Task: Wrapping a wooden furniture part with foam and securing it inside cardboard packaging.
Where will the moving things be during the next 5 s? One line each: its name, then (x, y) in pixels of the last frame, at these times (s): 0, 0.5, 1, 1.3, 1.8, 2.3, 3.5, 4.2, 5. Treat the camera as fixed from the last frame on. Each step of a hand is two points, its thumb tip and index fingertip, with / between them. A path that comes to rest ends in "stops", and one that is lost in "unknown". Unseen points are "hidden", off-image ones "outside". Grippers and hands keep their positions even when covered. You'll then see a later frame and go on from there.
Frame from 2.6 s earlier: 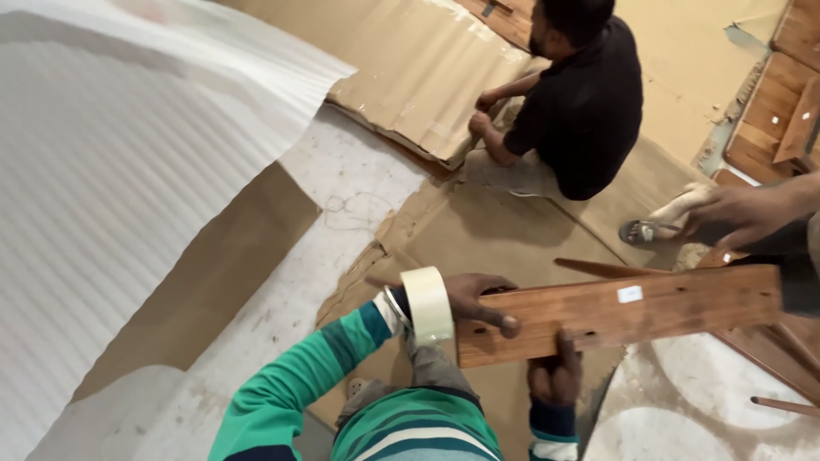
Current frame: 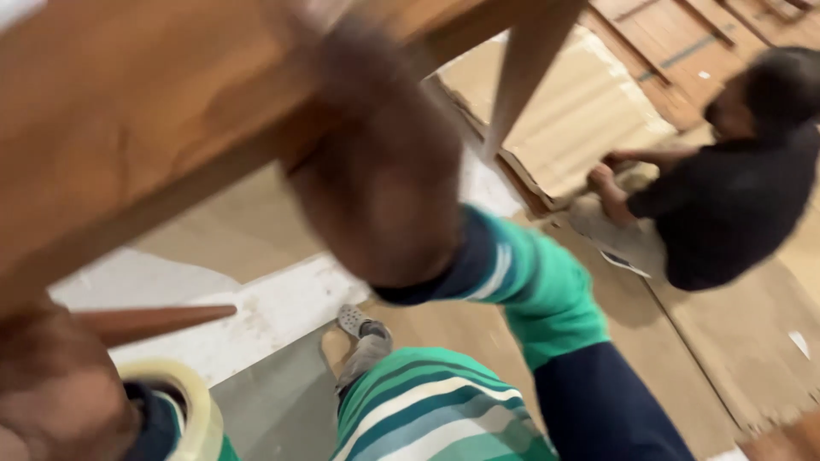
wooden crossbar with two legs: (218, 109) outside outside outside (217, 58) (280, 149) (320, 190) (300, 188) (292, 162)
right hand: (331, 113)/(310, 112) outside outside outside (333, 61)/(320, 32) (353, 131)/(337, 118) (347, 186)/(354, 173) (314, 195)/(310, 183) (304, 172)/(301, 160)

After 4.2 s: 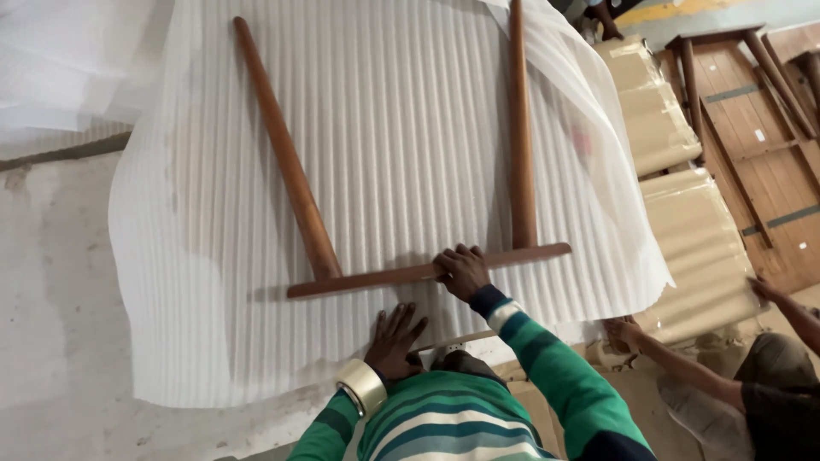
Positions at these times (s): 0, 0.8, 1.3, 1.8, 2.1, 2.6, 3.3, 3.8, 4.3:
wooden crossbar with two legs: (429, 271) (426, 238) (421, 241) (408, 234) (401, 230) (407, 228) (412, 235) (420, 234) (420, 234)
left hand: (424, 370)/(426, 318) (434, 371)/(435, 328) (430, 371)/(433, 329) (432, 372)/(435, 332) (433, 365)/(434, 327) (441, 366)/(441, 326) (426, 369)/(430, 328) (406, 353)/(410, 323) (417, 348)/(405, 325)
right hand: (439, 278)/(439, 265) (432, 248)/(432, 234) (391, 256)/(392, 241) (379, 242)/(377, 231) (379, 244)/(373, 224) (386, 243)/(379, 215) (408, 253)/(405, 221) (468, 271)/(477, 240) (622, 248)/(658, 238)

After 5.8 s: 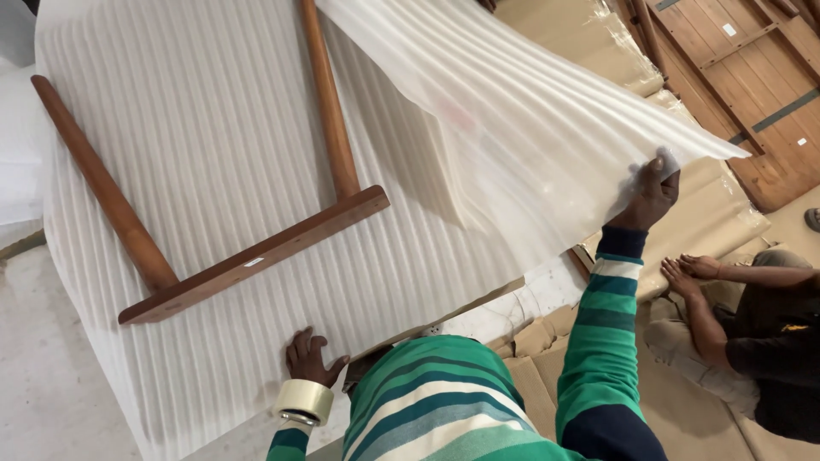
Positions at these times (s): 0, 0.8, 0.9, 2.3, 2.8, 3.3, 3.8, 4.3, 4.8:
white ribbed foam sheet: (307, 160) (293, 164) (290, 166) (310, 157) (294, 147) (278, 124) (231, 155) (218, 138) (202, 130)
left hand: (347, 357)/(324, 341) (346, 355)/(323, 339) (346, 355)/(323, 339) (147, 444)/(174, 419) (47, 388)/(61, 385) (175, 270)/(160, 241) (206, 256)/(191, 251) (196, 262)/(182, 262) (198, 263)/(185, 262)
right hand: (660, 159)/(660, 149) (658, 156)/(660, 143) (661, 159)/(667, 139) (527, 268)/(536, 274) (542, 216)/(546, 205) (442, 100)/(439, 100) (388, 192)/(386, 175) (508, 158)/(520, 128) (496, 65)/(540, 31)

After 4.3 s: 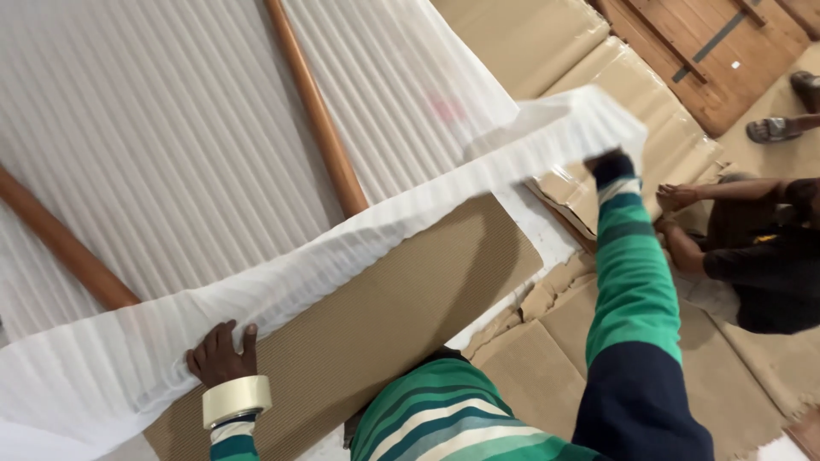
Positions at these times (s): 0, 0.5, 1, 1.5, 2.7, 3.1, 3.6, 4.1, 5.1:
white ribbed foam sheet: (231, 179) (219, 170) (227, 170) (228, 169) (238, 201) (248, 216) (254, 218) (248, 221) (223, 238)
left hand: (251, 324)/(232, 327) (252, 324)/(233, 326) (263, 327)/(244, 330) (263, 334)/(243, 335) (284, 324)/(263, 318) (177, 437)/(157, 458) (192, 409)/(192, 397) (200, 402)/(189, 399) outside
right hand: (556, 148)/(564, 114) (557, 55)/(597, 11) (596, 78)/(638, 41) outside (299, 329)/(282, 304) (324, 322)/(318, 300) (340, 326)/(330, 304) (344, 328)/(332, 306) (348, 323)/(340, 299)

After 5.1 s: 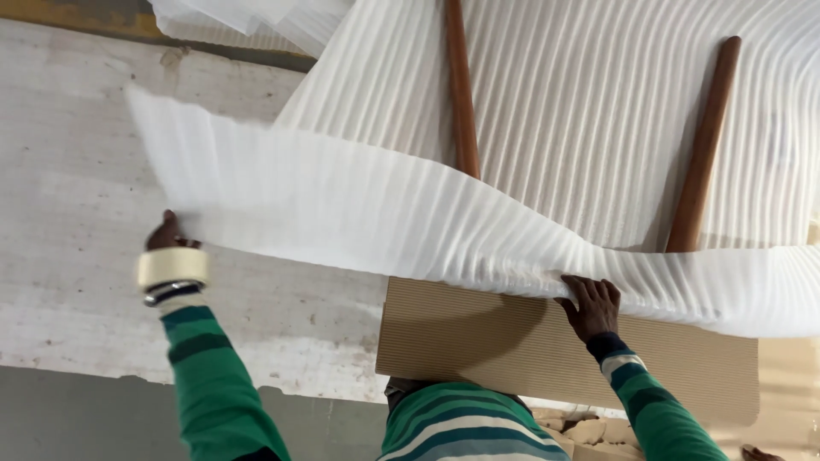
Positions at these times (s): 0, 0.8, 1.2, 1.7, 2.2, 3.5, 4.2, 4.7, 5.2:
white ribbed foam sheet: (557, 160) (571, 157) (581, 168) (570, 166) (574, 167) (565, 167) (573, 150) (562, 136) (559, 139)
left hand: (170, 210)/(189, 218) (490, 278)/(481, 247) (468, 257)/(462, 239) (398, 281)/(392, 249) (387, 245)/(355, 239) (442, 214)/(453, 195) (361, 119)/(362, 109) (362, 50)/(343, 18) (388, 189)/(329, 189)
right hand: (556, 296)/(565, 274) (556, 284)/(564, 260) (463, 275)/(475, 237) (443, 265)/(465, 233) (426, 247)/(433, 216) (453, 242)/(450, 202) (442, 240)/(439, 214) (440, 240)/(438, 209) (436, 238)/(435, 207)

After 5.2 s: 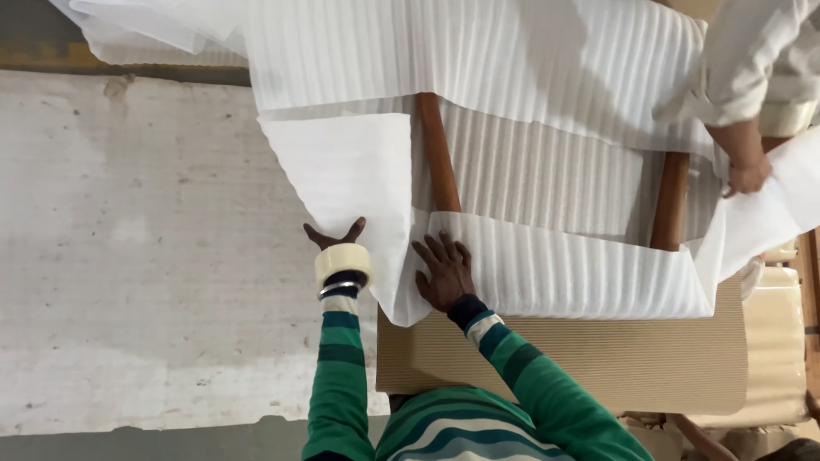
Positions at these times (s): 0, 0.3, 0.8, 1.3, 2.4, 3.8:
white ribbed foam sheet: (532, 166) (528, 167) (512, 167) (548, 191) (526, 166) (536, 180)
left hand: (365, 225)/(304, 227) (363, 223)/(302, 213) (357, 220)/(314, 206) (393, 224)/(362, 201) (404, 245)/(376, 230) (468, 235)/(480, 207)
right hand: (419, 275)/(415, 243) (407, 277)/(403, 242) (395, 279)/(396, 252) (418, 280)/(417, 250) (421, 46)/outside (523, 241)/(530, 214)

